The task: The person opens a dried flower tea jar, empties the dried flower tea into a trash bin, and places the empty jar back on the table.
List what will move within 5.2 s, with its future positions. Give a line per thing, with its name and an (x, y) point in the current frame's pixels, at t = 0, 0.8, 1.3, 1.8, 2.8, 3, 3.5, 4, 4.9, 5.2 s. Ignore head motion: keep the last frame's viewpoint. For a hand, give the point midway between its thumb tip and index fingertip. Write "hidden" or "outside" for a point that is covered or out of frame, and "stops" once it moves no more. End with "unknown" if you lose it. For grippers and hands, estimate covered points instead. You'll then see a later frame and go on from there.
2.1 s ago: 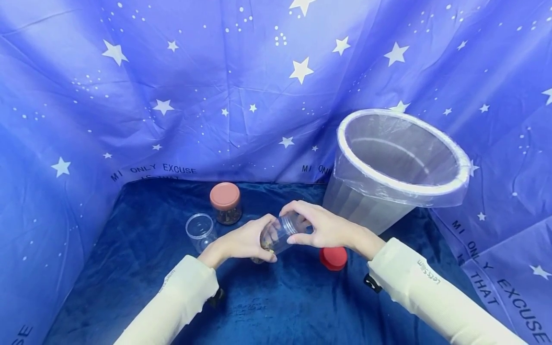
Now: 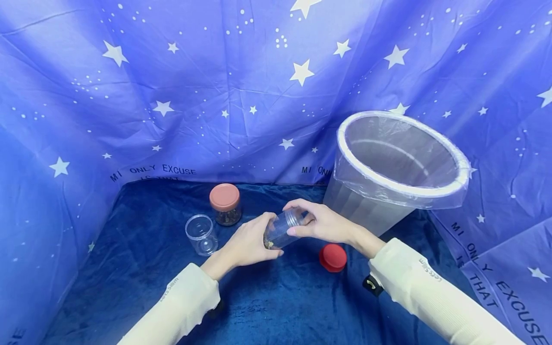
clear plastic inner lid: (295, 222) (302, 224) (304, 224) (304, 226) (299, 223) (299, 224) (299, 223) (300, 219) (315, 214) (323, 215)
right hand: (293, 222) (296, 215) (303, 206) (303, 217) (299, 221) (299, 221) (299, 222) (302, 218) (315, 215) (324, 216)

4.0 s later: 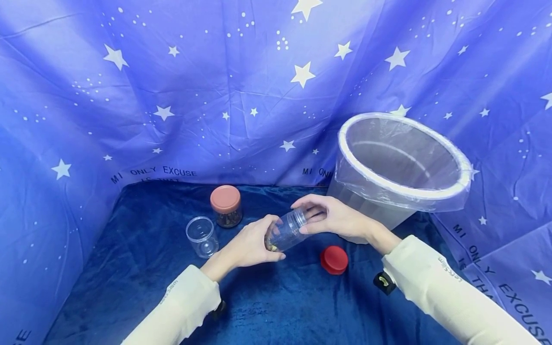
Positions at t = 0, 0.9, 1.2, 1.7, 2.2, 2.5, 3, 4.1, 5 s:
clear plastic inner lid: (302, 221) (317, 218) (326, 219) (336, 222) (346, 229) (352, 239) (361, 254) (359, 260) (359, 267)
right hand: (303, 220) (316, 217) (326, 218) (336, 222) (345, 227) (352, 238) (361, 253) (360, 263) (360, 269)

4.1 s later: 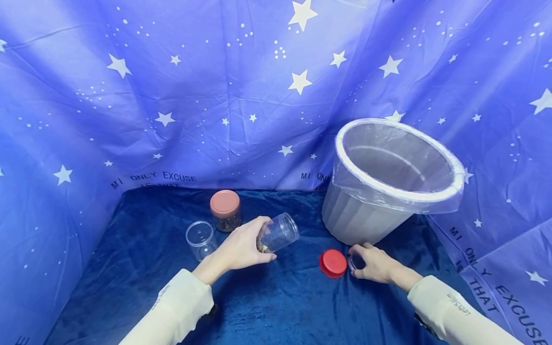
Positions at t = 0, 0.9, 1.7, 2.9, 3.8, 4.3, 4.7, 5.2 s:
tall clear plastic tea jar: (278, 234) (277, 230) (277, 229) (276, 213) (284, 198) (286, 194) (285, 190) (292, 181)
left hand: (282, 241) (281, 237) (282, 236) (282, 221) (291, 207) (292, 203) (292, 198) (297, 190)
right hand: (358, 266) (358, 272) (361, 263) (430, 226) unknown

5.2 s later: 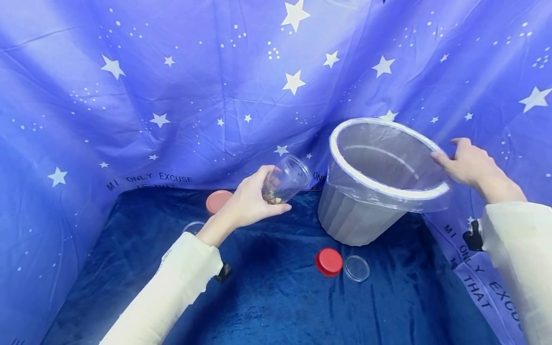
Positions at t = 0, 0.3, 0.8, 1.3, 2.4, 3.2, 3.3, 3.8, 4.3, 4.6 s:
tall clear plastic tea jar: (286, 180) (286, 183) (278, 171) (279, 162) (297, 139) (318, 135) (320, 136) (336, 140) (344, 142) (343, 141)
left hand: (291, 190) (292, 190) (284, 179) (283, 169) (291, 148) (312, 136) (313, 137) (329, 138) (331, 139) (335, 139)
right hand: (456, 145) (453, 158) stops

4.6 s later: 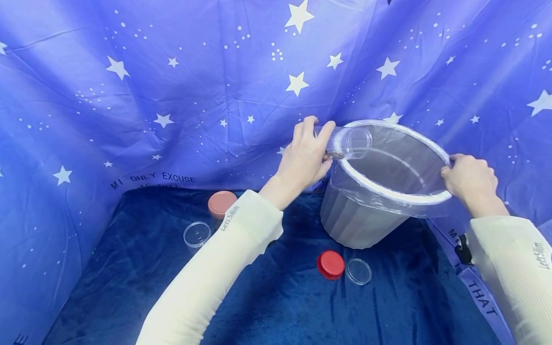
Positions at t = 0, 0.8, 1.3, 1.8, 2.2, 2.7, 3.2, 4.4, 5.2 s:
tall clear plastic tea jar: (346, 143) (351, 144) (356, 143) (355, 144) (351, 144) (342, 141) (350, 137) (364, 148) (364, 149)
left hand: (338, 141) (346, 140) (351, 133) (349, 136) (343, 141) (336, 139) (343, 130) (371, 135) (364, 134)

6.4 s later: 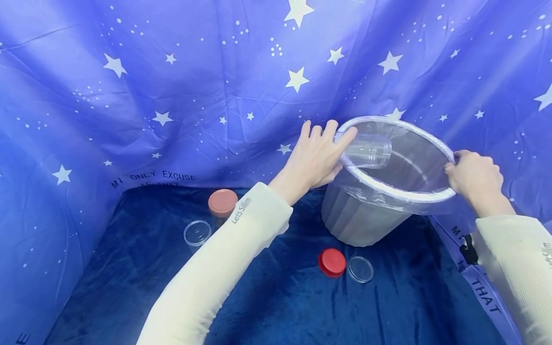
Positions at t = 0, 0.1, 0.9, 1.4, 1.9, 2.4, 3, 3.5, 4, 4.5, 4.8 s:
tall clear plastic tea jar: (364, 150) (364, 150) (355, 144) (344, 139) (325, 138) (302, 135) (269, 120) (236, 133) (214, 158) (189, 171) (182, 175)
left hand: (355, 146) (355, 147) (347, 147) (337, 142) (321, 142) (298, 140) (266, 127) (235, 141) (216, 164) (195, 173) (188, 178)

